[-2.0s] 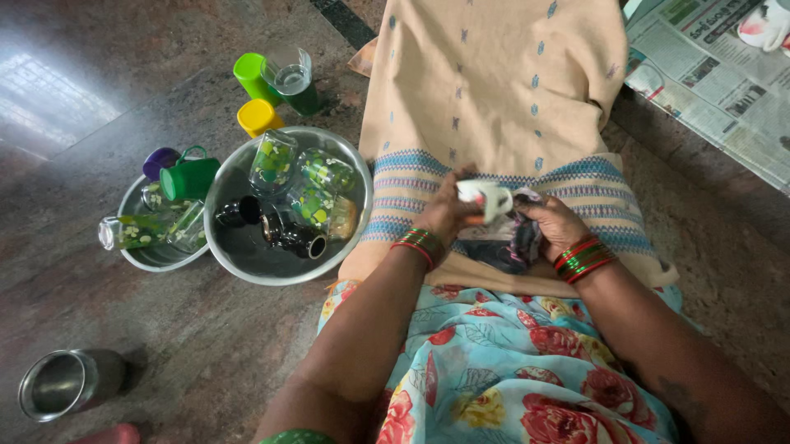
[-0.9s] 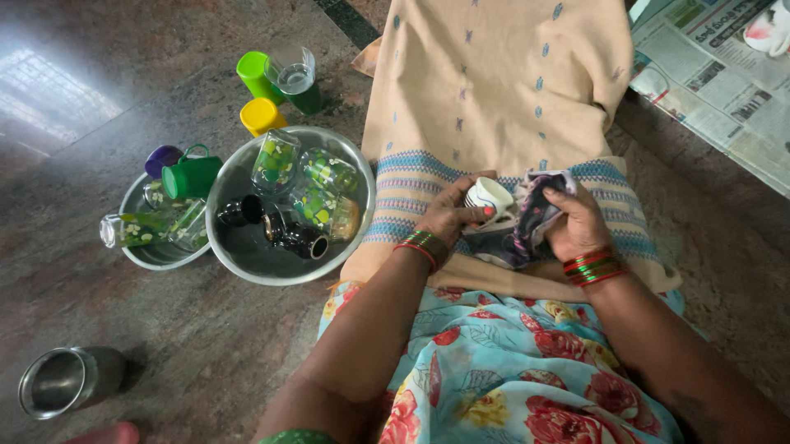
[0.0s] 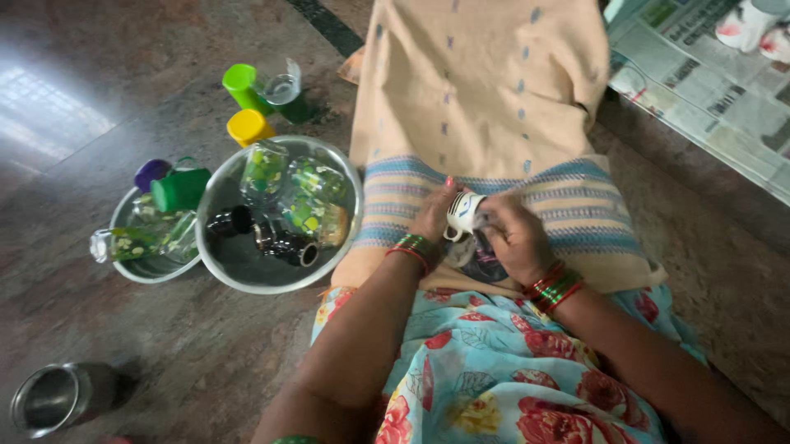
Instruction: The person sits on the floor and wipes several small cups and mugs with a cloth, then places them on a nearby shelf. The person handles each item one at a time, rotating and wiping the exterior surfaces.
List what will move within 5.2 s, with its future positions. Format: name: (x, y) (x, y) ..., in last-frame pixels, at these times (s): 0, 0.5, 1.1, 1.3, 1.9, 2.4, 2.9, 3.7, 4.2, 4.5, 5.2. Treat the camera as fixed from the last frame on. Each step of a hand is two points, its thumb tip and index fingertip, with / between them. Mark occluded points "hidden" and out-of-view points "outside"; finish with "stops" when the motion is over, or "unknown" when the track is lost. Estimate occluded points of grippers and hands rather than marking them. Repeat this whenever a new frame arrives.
dark and pink patterned wiping cloth: (480, 254) (477, 257) (475, 253) (472, 251) (470, 254) (473, 252) (470, 253) (469, 256) (470, 259) (469, 254) (506, 214)
left hand: (449, 180)/(472, 197) (462, 192)/(472, 195) (451, 197)/(466, 188) (451, 188)/(467, 185) (427, 173)/(465, 184) (461, 183)/(474, 181) (454, 192)/(469, 182) (429, 176)/(470, 187) (458, 188)/(472, 184) (455, 189)/(471, 186) (450, 185)/(468, 183)
right hand: (489, 227)/(483, 210) (491, 241)/(464, 222) (478, 243)/(458, 215) (488, 236)/(462, 213) (486, 235)/(459, 213) (495, 229)/(473, 205) (483, 240)/(462, 212) (484, 238)/(459, 209) (489, 238)/(467, 216) (485, 235)/(465, 213) (523, 210)/(511, 185)

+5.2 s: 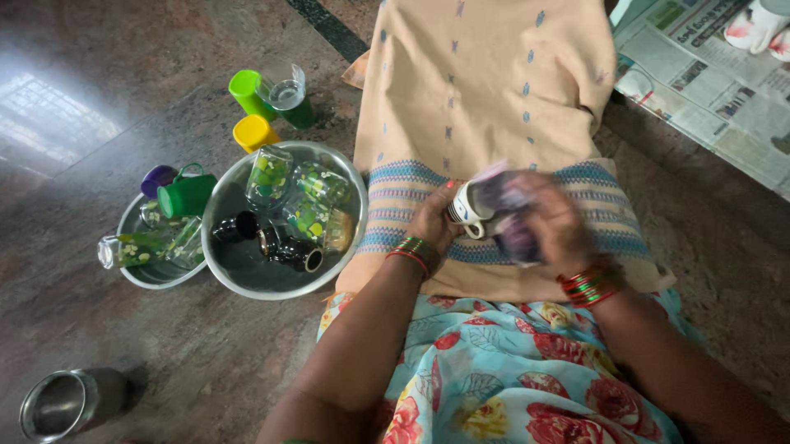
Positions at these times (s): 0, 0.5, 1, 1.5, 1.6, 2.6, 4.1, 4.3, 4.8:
small white patterned cup: (467, 206) (459, 196) (483, 205) (472, 202) (471, 202) (471, 207) (483, 218) (490, 212) (473, 201)
dark and pink patterned wiping cloth: (509, 216) (515, 216) (505, 240) (499, 231) (492, 235) (493, 241) (482, 257) (500, 251) (521, 221)
left hand: (451, 188)/(470, 184) (430, 179)/(458, 179) (476, 203)/(474, 192) (465, 197)/(476, 193) (459, 194)/(476, 193) (452, 183)/(473, 187) (481, 220)/(477, 201) (490, 228)/(475, 203) (463, 197)/(468, 183)
right hand: (525, 212)/(513, 187) (525, 199)/(531, 187) (512, 207)/(510, 200) (502, 219)/(501, 199) (499, 229)/(492, 207) (495, 233)/(491, 214) (493, 240)/(483, 218) (505, 223)/(502, 208) (542, 197)/(539, 186)

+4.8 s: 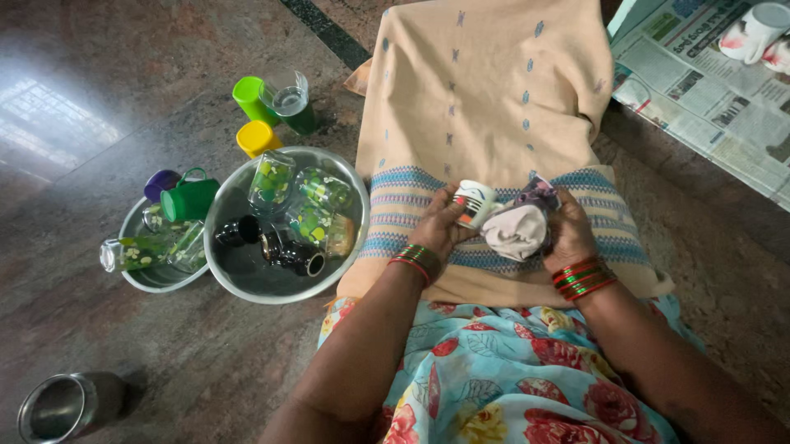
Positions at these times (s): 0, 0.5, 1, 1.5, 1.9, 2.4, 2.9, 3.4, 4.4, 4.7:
small white patterned cup: (472, 203) (482, 208) (482, 209) (479, 214) (480, 214) (489, 232) (483, 228) (481, 212) (462, 234) (469, 234)
dark and pink patterned wiping cloth: (518, 223) (501, 242) (501, 243) (503, 242) (506, 242) (506, 252) (509, 237) (506, 247) (477, 268) (474, 269)
left hand: (462, 200)/(467, 186) (476, 221)/(476, 188) (474, 225)/(476, 187) (473, 216)/(473, 193) (468, 205)/(483, 201) (489, 231)/(486, 205) (469, 216)/(481, 213) (468, 208)/(477, 200) (459, 206)/(475, 216) (459, 223)/(468, 206)
right hand: (539, 200)/(536, 189) (508, 219)/(513, 203) (507, 225)/(512, 201) (508, 218)/(511, 197) (508, 217)/(512, 197) (500, 224)/(509, 201) (526, 224)/(507, 199) (508, 227)/(503, 200) (484, 260)/(459, 235) (479, 262)/(459, 235)

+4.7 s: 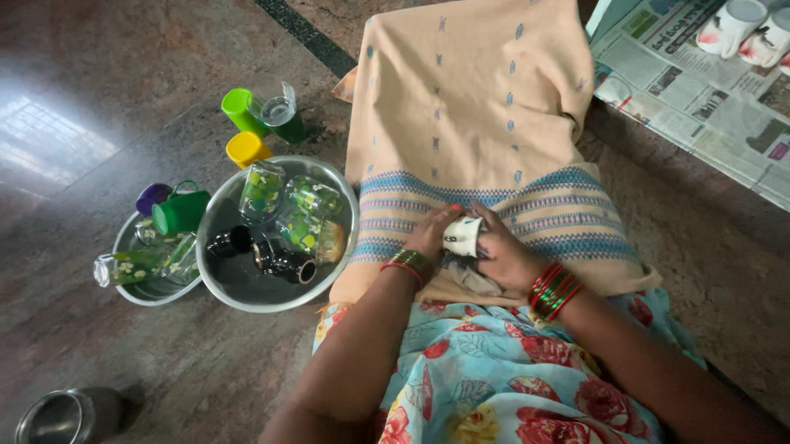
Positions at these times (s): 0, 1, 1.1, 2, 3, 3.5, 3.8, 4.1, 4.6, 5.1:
small white patterned cup: (462, 236) (463, 218) (464, 219) (479, 218) (470, 212) (479, 226) (468, 216) (456, 237) (457, 228) (465, 212)
dark and pink patterned wiping cloth: (468, 270) (481, 213) (483, 215) (492, 239) (490, 250) (494, 251) (494, 239) (476, 239) (470, 263) (470, 254)
left hand: (451, 225)/(460, 208) (465, 225)/(461, 216) (468, 225)/(463, 216) (474, 235)/(469, 221) (479, 237)/(466, 222) (475, 239)/(471, 197) (479, 233)/(473, 199) (449, 202)/(474, 206) (423, 192)/(458, 197) (446, 199)/(464, 191)
right hand: (472, 263)/(451, 237) (470, 234)/(471, 199) (473, 236)/(475, 198) (507, 208)/(496, 201) (499, 209)/(494, 219) (490, 229)/(483, 219) (504, 206)/(504, 198) (472, 243)/(472, 215) (469, 257)/(451, 230) (481, 245)/(464, 224)

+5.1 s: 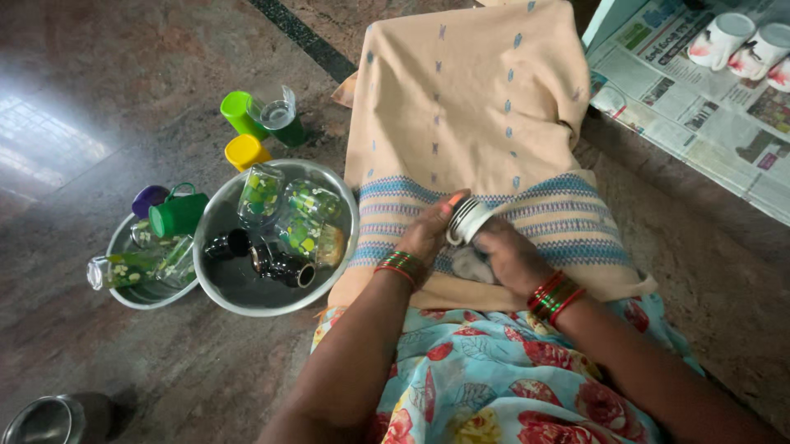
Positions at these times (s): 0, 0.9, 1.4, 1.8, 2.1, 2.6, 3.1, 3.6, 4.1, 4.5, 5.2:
small white patterned cup: (467, 220) (457, 233) (480, 233) (456, 222) (471, 222) (481, 216) (460, 209) (454, 210) (476, 240) (477, 242) (472, 235)
dark and pink patterned wiping cloth: (470, 261) (472, 276) (501, 252) (476, 214) (487, 213) (495, 242) (492, 203) (480, 204) (482, 225) (486, 227) (477, 218)
left hand: (448, 206)/(466, 199) (450, 210)/(463, 205) (474, 238)/(467, 219) (462, 222)/(451, 212) (456, 221)/(454, 213) (461, 225)/(467, 214) (445, 208)/(459, 200) (448, 215)/(458, 208) (475, 236)/(472, 239) (474, 240)/(469, 245) (468, 232)/(473, 231)
right hand: (481, 252)/(465, 231) (469, 257)/(456, 239) (501, 222)/(499, 208) (477, 242)/(460, 220) (482, 232)/(478, 196) (498, 225)/(496, 199) (495, 214)/(494, 194) (487, 235)/(473, 205) (482, 234)/(479, 217) (486, 237)/(483, 222) (474, 241)/(466, 219)

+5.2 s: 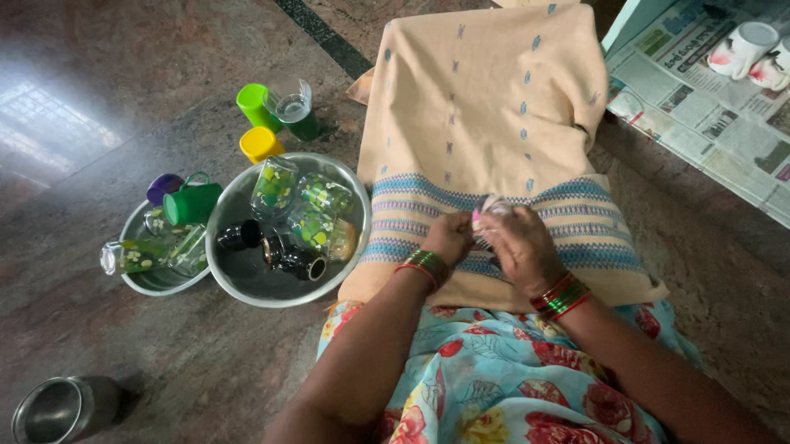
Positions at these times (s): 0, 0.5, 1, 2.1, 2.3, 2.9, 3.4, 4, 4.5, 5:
small white patterned cup: (483, 231) (492, 237) (477, 217) (469, 214) (468, 214) (460, 195) (475, 213) (490, 222) (483, 200) (475, 210)
dark and pink patterned wiping cloth: (491, 213) (502, 242) (494, 227) (471, 208) (478, 242) (479, 247) (491, 246) (507, 251) (528, 216) (483, 254)
left hand: (479, 228)/(484, 228) (486, 237)/(478, 240) (472, 218)/(476, 213) (459, 201)/(470, 196) (463, 197)/(464, 188) (452, 186)/(453, 173) (495, 228)/(482, 188) (492, 238)/(491, 196) (467, 198)/(475, 194) (465, 212)/(475, 185)
right hand: (487, 236)/(480, 214) (493, 231)/(509, 225) (497, 194)/(485, 185) (462, 223)/(459, 190) (486, 213)/(478, 197) (495, 218)/(494, 201) (490, 214)/(496, 192) (504, 216)/(512, 205) (540, 200)/(544, 181) (491, 245)/(479, 209)

